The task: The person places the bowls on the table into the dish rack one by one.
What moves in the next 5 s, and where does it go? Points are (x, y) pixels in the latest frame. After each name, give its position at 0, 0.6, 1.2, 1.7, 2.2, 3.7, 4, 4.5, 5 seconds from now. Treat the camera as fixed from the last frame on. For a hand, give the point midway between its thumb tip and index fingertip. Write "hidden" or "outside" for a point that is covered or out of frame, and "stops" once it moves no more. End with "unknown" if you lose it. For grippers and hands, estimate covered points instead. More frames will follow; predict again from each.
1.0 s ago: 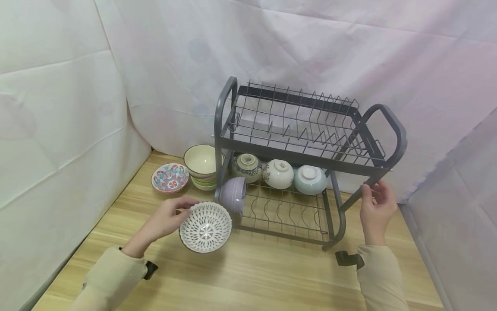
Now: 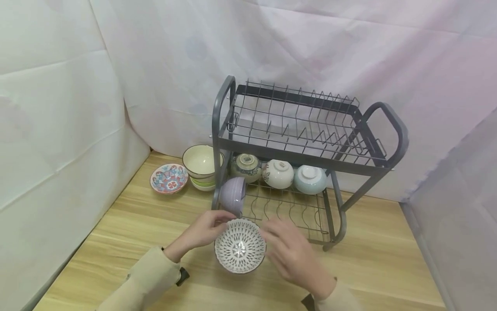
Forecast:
white bowl with black dash pattern: (240, 246) (242, 246) (249, 241) (264, 218) (266, 202) (249, 193) (250, 193) (249, 193) (249, 199)
left hand: (231, 224) (234, 224) (236, 216) (215, 197) stops
right hand: (264, 242) (247, 277) (253, 262) (276, 225) (277, 205) (245, 203) (244, 204) (243, 204) (283, 197)

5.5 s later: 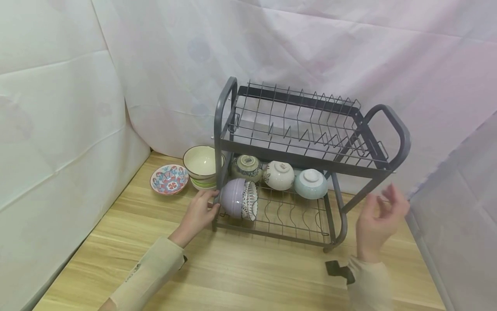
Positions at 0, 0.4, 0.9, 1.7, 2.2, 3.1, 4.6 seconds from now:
red and blue floral bowl: (169, 180) (169, 180) (169, 180) (169, 180) (172, 179) (169, 180) (168, 192)
left hand: (217, 200) (217, 200) (217, 200) (181, 178) (158, 176) (148, 184) (147, 187)
right hand: (381, 191) (381, 180) (376, 180) stops

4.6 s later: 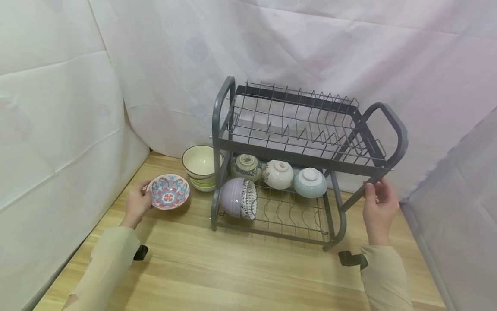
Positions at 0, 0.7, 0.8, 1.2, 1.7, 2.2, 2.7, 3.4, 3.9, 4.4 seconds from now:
red and blue floral bowl: (168, 192) (181, 209) (182, 212) (185, 226) (196, 238) (213, 249) (230, 253) (246, 255) stops
left hand: (146, 187) (165, 196) (167, 198) (173, 209) (186, 220) (204, 229) (220, 234) (238, 234) stops
right hand: (374, 179) (374, 179) (374, 179) (374, 180) (374, 180) (374, 180) (376, 180) (265, 267) (253, 286) (254, 281)

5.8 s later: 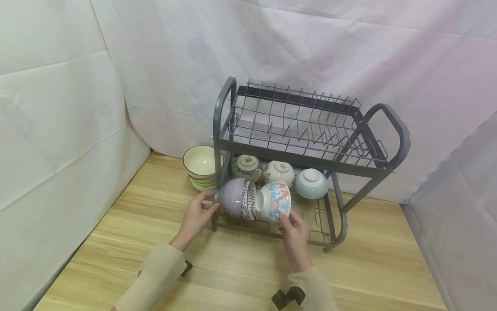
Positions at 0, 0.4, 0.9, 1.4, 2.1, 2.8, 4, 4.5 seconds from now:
red and blue floral bowl: (273, 201) (266, 201) (262, 200) stops
right hand: (280, 209) (271, 207) (265, 205) (259, 209) (256, 210) (314, 203) (376, 178) (375, 177)

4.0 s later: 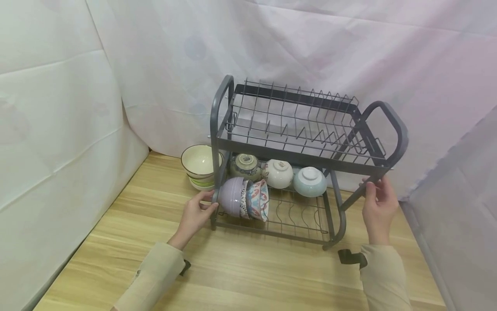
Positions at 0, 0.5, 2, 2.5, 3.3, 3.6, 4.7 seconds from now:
large cream bowl with dark rim: (200, 162) (200, 162) (201, 162) (201, 162) (196, 156) (193, 158) (190, 214)
left hand: (215, 201) (214, 198) (181, 159) (180, 158) (174, 151) (170, 151) (175, 195)

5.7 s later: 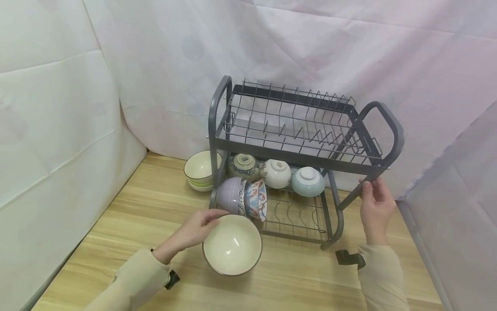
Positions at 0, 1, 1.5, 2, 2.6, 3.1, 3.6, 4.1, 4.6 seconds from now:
large cream bowl with dark rim: (232, 245) (249, 243) (250, 245) (252, 249) (267, 238) (281, 214) (285, 202) (281, 202) (277, 201)
left hand: (224, 219) (243, 216) (247, 217) (250, 220) (228, 197) (212, 194) stops
right hand: (370, 177) (258, 269) (261, 277) (264, 278) (274, 269) (292, 234) (295, 211) (290, 206) (283, 203)

